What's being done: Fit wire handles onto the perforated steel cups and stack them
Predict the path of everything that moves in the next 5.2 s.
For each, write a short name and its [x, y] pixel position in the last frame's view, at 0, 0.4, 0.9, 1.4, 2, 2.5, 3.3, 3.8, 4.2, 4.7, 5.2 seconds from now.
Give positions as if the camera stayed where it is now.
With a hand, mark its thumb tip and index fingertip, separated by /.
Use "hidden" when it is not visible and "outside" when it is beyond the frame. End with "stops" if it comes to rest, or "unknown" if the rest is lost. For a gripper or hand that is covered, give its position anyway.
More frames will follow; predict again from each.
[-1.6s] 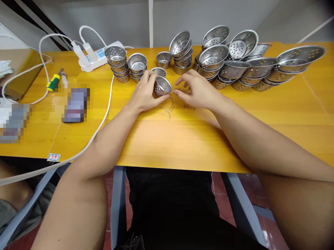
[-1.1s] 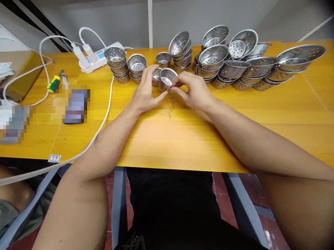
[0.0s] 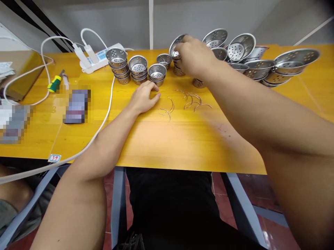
perforated steel cup: [177, 46] [174, 42] [164, 87] [165, 86] [158, 80] [165, 79] [156, 66] [159, 65] stops
perforated steel cup: [183, 54] [183, 54] [183, 54] [183, 54] [183, 54] [183, 54] [183, 54] [178, 53] [182, 42] [161, 73] [165, 84]
perforated steel cup: [183, 63] [183, 63] [183, 63] [183, 63] [183, 63] [183, 63] [183, 63] [183, 63] [181, 58] [154, 86] [156, 91]
left hand: [157, 95]/[157, 92] [163, 90]/[159, 74] [169, 98]/[167, 76] [172, 98]/[168, 76] [167, 92]/[157, 68] [163, 95]/[159, 72] [155, 92]/[155, 84] [155, 92]/[155, 85] [158, 91]/[155, 85] [165, 92]/[157, 67] [168, 101]/[164, 79]
right hand: [168, 63]/[174, 60] [166, 57]/[169, 60] [162, 102]/[161, 95] [162, 103]/[161, 91] [172, 103]/[171, 98] [169, 95]/[166, 86] [156, 75]/[156, 79] [175, 69]/[178, 67] [175, 58]/[184, 58] [159, 90]/[157, 91] [167, 101]/[168, 95]

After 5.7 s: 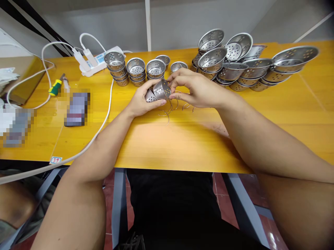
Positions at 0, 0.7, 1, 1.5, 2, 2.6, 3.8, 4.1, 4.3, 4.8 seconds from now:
perforated steel cup: [162, 90] [162, 88] [162, 88] [161, 88] [167, 59] [156, 65] stops
perforated steel cup: [151, 96] [150, 94] [149, 95] [149, 94] [154, 93] [153, 89] [158, 93] [159, 94] [158, 93] [160, 92]
left hand: [166, 105]/[163, 83] [163, 106]/[162, 80] [162, 106]/[161, 79] [163, 102]/[158, 84] [163, 108]/[156, 76] [164, 103]/[155, 81] [165, 106]/[163, 91] [166, 109]/[164, 90] [164, 107]/[161, 89] [162, 104]/[159, 82]
right hand: [165, 101]/[165, 96] [170, 101]/[172, 92] [174, 97]/[175, 91] [171, 104]/[169, 90] [156, 75]/[156, 53] [147, 67]/[155, 50] [166, 106]/[166, 100] [166, 105]/[168, 99] [173, 105]/[175, 98] [171, 108]/[168, 90]

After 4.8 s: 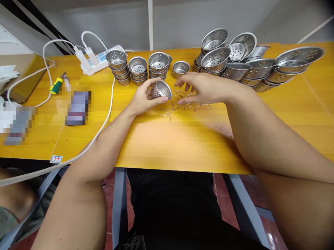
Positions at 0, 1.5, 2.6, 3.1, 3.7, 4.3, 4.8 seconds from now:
perforated steel cup: [162, 91] [137, 61] stops
perforated steel cup: [181, 69] [178, 70] [165, 97] [166, 97] [161, 92] [163, 90] [176, 79]
left hand: [164, 103]/[161, 82] [167, 98]/[163, 98] [173, 115]/[169, 88] [175, 113]/[168, 88] [169, 107]/[163, 82] [167, 104]/[162, 80] [168, 103]/[166, 85]
right hand: [173, 107]/[170, 89] [176, 80]/[180, 71] [168, 111]/[169, 107] [166, 109]/[170, 105] [169, 103]/[172, 90] [172, 104]/[169, 95] [175, 91]/[175, 89]

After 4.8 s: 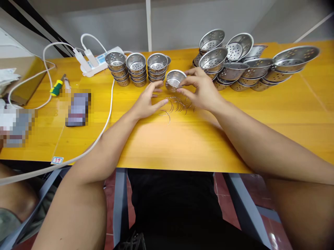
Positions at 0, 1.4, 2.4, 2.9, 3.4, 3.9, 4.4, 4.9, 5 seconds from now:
perforated steel cup: hidden [184, 38] [165, 94] [165, 96] [158, 92] [177, 82] [176, 72] stops
left hand: [168, 103]/[165, 86] [166, 102]/[163, 86] [169, 109]/[169, 85] [171, 108]/[170, 86] [167, 104]/[159, 82] [170, 108]/[166, 79] [162, 104]/[163, 88] [162, 106]/[163, 93] [162, 106]/[163, 94]
right hand: [174, 92]/[174, 90] [180, 45]/[184, 53] [165, 106]/[163, 99] [165, 106]/[168, 102] [168, 104]/[170, 100] [167, 97]/[172, 71] [168, 80]/[170, 76] [168, 83]/[170, 67] [183, 75]/[183, 57]

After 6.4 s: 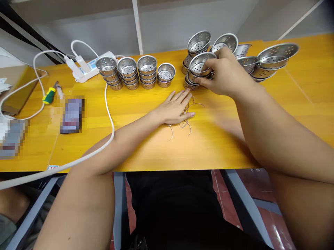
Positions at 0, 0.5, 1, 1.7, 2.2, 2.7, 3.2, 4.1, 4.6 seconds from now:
perforated steel cup: [201, 65] [200, 64] [191, 67] [160, 99] [162, 100] [153, 94] [160, 102] [167, 67] [165, 69]
perforated steel cup: [197, 76] [196, 75] [179, 81] [152, 103] [155, 106] [147, 101] [152, 108] [153, 104] [154, 98]
bunch of curved wire handles: [185, 120] [180, 134] [175, 131] stops
left hand: [192, 115]/[189, 95] [187, 124]/[190, 112] [178, 111]/[168, 77] [167, 112]/[162, 89] [166, 111]/[167, 89] [164, 105]/[154, 84] [170, 115]/[162, 98] [167, 111]/[159, 92] [162, 107]/[152, 88]
right hand: [196, 82]/[197, 74] [194, 81]/[198, 74] [181, 90]/[187, 83] [164, 112]/[165, 105] [161, 111]/[172, 108] [168, 123]/[174, 116] [168, 113]/[161, 111] [158, 80]/[167, 78] [161, 77]/[160, 73]

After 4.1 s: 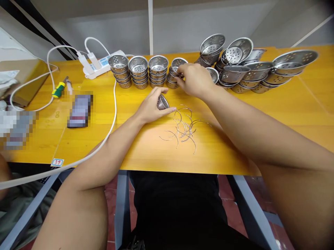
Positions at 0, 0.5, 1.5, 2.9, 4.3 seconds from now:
perforated steel cup: [163, 103] [163, 97] [168, 101] [167, 93] [180, 61]
perforated steel cup: [213, 75] [213, 75] [213, 75] [213, 75] [205, 79]
left hand: [176, 111]/[168, 91] [170, 108]/[162, 88] [171, 114]/[168, 93] [173, 109]/[163, 80] [167, 104]/[167, 89]
right hand: [169, 80]/[178, 79] [173, 76]/[172, 73] [170, 111]/[170, 106] [170, 108]/[165, 107] [199, 90]/[201, 92]

